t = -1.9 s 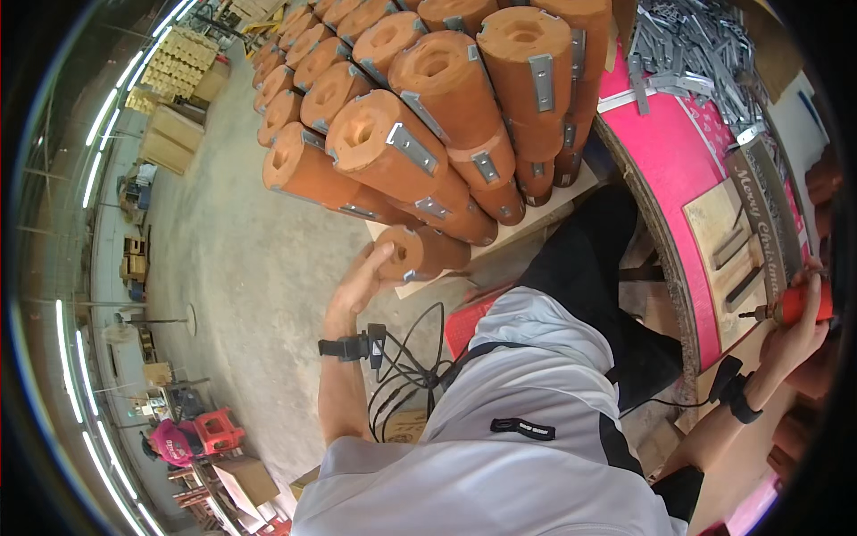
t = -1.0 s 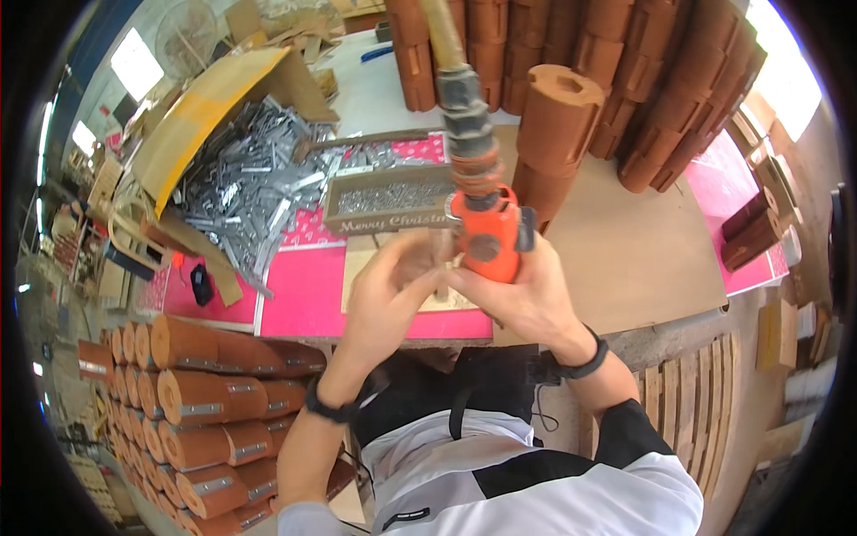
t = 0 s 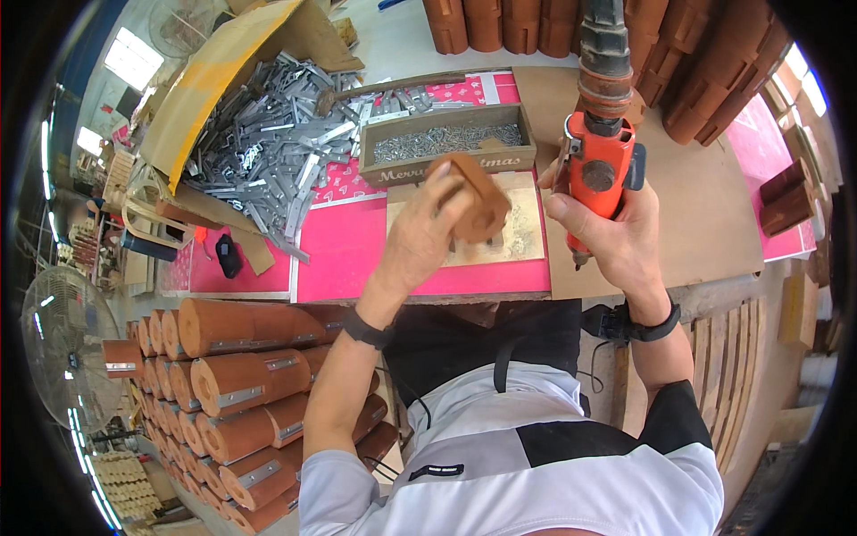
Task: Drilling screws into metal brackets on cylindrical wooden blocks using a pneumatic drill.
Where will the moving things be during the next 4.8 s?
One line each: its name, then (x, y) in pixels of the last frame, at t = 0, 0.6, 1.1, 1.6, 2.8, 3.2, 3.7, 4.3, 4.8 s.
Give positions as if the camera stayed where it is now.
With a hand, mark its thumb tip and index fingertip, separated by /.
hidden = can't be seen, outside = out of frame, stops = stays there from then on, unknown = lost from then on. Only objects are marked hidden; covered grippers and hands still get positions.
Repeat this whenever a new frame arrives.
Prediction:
orange pneumatic drill: (597, 167) (581, 161) (588, 165) (603, 194) (593, 180) (577, 184) (568, 188) (559, 186) (568, 185)
brown grooved wooden cylinder: (471, 198) (470, 216) (464, 207) stops
bunch of silver metal brackets: hidden hidden hidden hidden (247, 166) (301, 166) (321, 173) (332, 211) (332, 211)
left hand: (448, 225)/(463, 194) (479, 258)/(466, 182) (368, 172)/(338, 152) (341, 129)/(317, 122) (275, 169)/(260, 163) (325, 168)/(314, 159) (348, 168)/(324, 159) (342, 245)/(313, 223) (306, 236)/(298, 224)
right hand: (549, 204)/(561, 162) (527, 190)/(539, 158) (541, 185)/(552, 152) (555, 210)/(576, 156) (546, 194)/(567, 142) (536, 201)/(555, 144) (531, 208)/(546, 147) (520, 212)/(532, 154) (521, 211)/(531, 168)

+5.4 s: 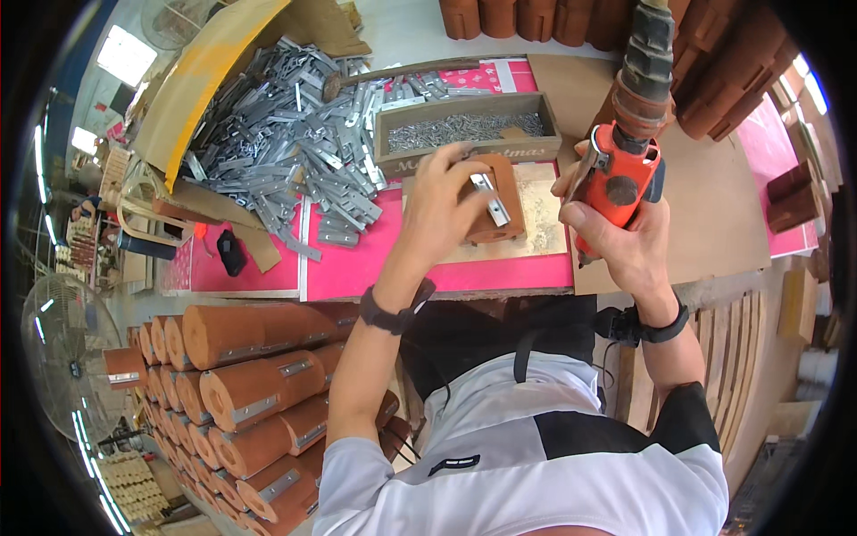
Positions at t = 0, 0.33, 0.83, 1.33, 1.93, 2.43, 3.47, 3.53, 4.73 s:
orange pneumatic drill: (616, 181) (602, 177) (548, 167) (525, 146) (524, 144) (511, 142) (509, 44) (510, 43) (470, 54)
left hand: (492, 200)/(479, 168) (499, 237)/(489, 180) (487, 232)/(480, 183) (437, 141)/(431, 137) (435, 130)/(434, 125) (425, 158)/(427, 147) (481, 199)/(479, 171) (482, 198)/(479, 171) (477, 181)/(474, 159)
right hand: (561, 207)/(572, 172) (549, 204)/(560, 169) (520, 204)/(535, 149) (510, 180)/(522, 127) (500, 180)/(514, 129) (484, 187)/(499, 118) (447, 72)/(461, 53) (447, 72)/(461, 53) (429, 92)/(463, 56)

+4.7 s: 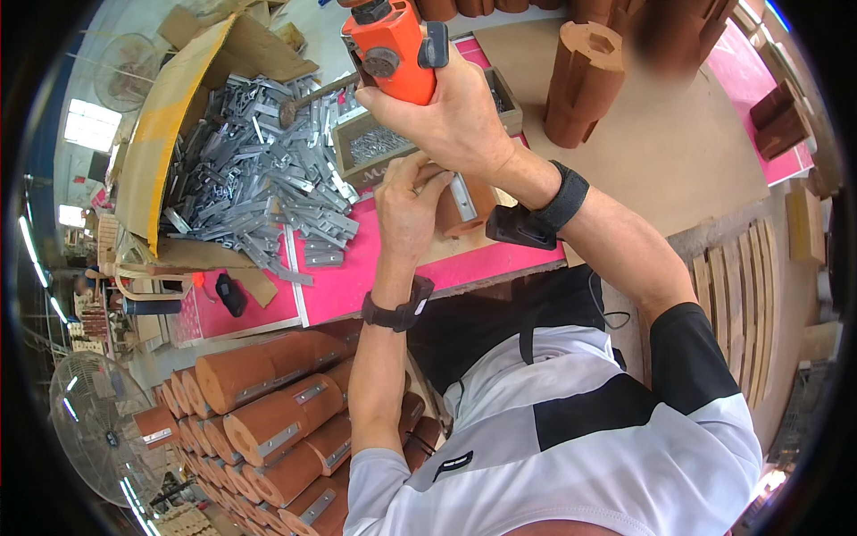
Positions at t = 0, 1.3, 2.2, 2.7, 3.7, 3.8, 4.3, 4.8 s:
orange pneumatic drill: (394, 56) (443, 61) (502, 64) (482, 54) (430, 84) (428, 80) (421, 81) (419, 91)
left hand: (445, 177)/(437, 155) (447, 176)/(431, 144) (393, 145)/(397, 141) (391, 160)/(391, 142) (458, 219)/(445, 194) (460, 217)/(445, 192) (458, 204)/(446, 179) (457, 204)/(449, 185)
right hand: (362, 108)/(389, 60) (399, 102)/(416, 68) (448, 100)/(466, 65) (425, 90)/(437, 61) (369, 136)/(376, 101) (371, 139)/(378, 101) (372, 138)/(392, 76) (379, 146)/(405, 88)

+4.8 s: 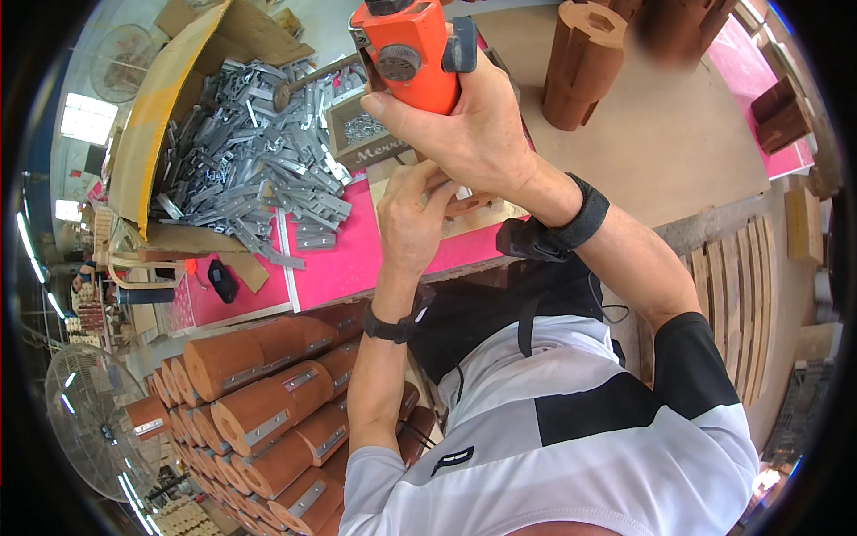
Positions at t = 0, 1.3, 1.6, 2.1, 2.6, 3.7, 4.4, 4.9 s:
orange pneumatic drill: (412, 60) (490, 72) (457, 58) (464, 58) (454, 62) (452, 77) (446, 81) (536, 71)
brown grooved wooden cylinder: (462, 192) (434, 170) (439, 171) (440, 173) (450, 175) (452, 178) (455, 179) (465, 176)
left hand: (452, 184)/(444, 164) (477, 211)/(445, 150) (478, 210)/(447, 151) (480, 213)/(445, 155) (473, 213)/(442, 152) (468, 214)/(433, 129) (477, 214)/(433, 130) (487, 200)/(481, 128)
right hand: (370, 116)/(398, 59) (427, 107)/(443, 39) (402, 84)/(407, 61) (406, 94)/(427, 67) (404, 101)/(412, 72) (400, 105)/(398, 92) (392, 120)/(396, 95) (488, 104)/(491, 80)

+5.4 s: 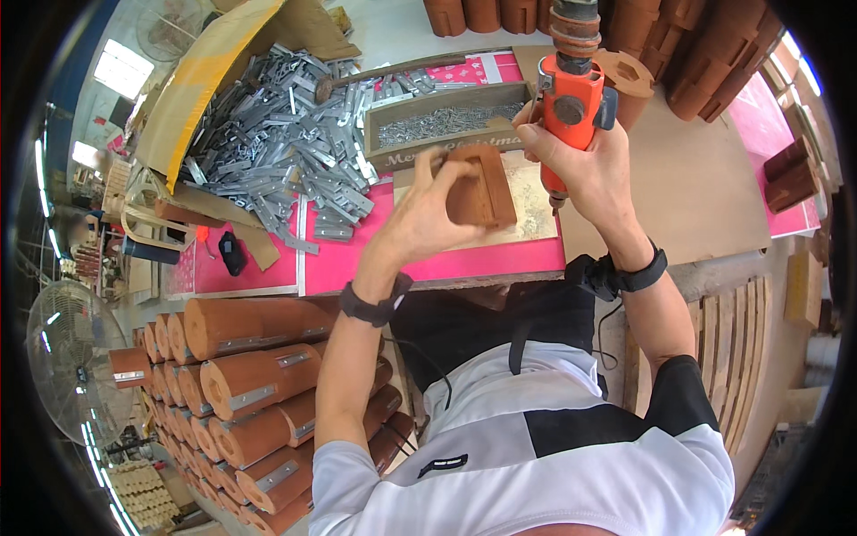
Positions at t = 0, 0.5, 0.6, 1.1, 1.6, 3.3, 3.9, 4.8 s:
orange pneumatic drill: (569, 114) (553, 117) (556, 118) (551, 127) (550, 130) (571, 133) (567, 140) (580, 140)
left hand: (480, 234)/(474, 172) (482, 228)/(468, 170) (480, 230)/(464, 169) (367, 207)/(355, 192) (453, 165)/(451, 160) (594, 281)/(587, 274) (584, 311)/(582, 309) (485, 237)/(456, 143)
right hand: (521, 131)/(535, 112) (509, 134)/(518, 114) (512, 139)/(518, 99) (505, 141)/(514, 121) (504, 147)/(512, 124) (544, 137)/(547, 96) (538, 148)/(547, 103) (538, 155)/(547, 111)

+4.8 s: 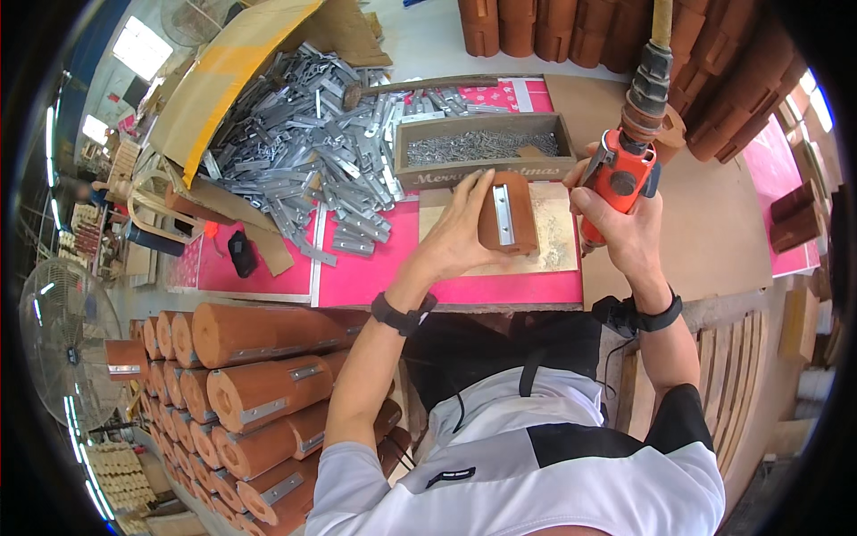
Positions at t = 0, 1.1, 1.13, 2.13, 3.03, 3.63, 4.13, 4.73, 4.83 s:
orange pneumatic drill: (616, 184) (607, 180) (608, 179) (566, 77) (532, 85) (508, 82) (512, 90) (542, 111) (546, 115)
left hand: (509, 264)/(490, 169) (461, 160)/(454, 152) (460, 161)/(453, 155) (483, 210)/(488, 199) (503, 209)/(496, 177) (497, 200)/(494, 177) (501, 220)/(494, 186) (513, 231)/(500, 179) (513, 231)/(501, 176)
right hand: (576, 194)/(588, 151) (560, 195)/(574, 148) (561, 195)/(575, 148) (509, 95)/(526, 81) (479, 97)/(491, 85) (464, 111)/(495, 81) (468, 118)/(495, 89) (483, 123)/(491, 106) (491, 122)/(503, 107)

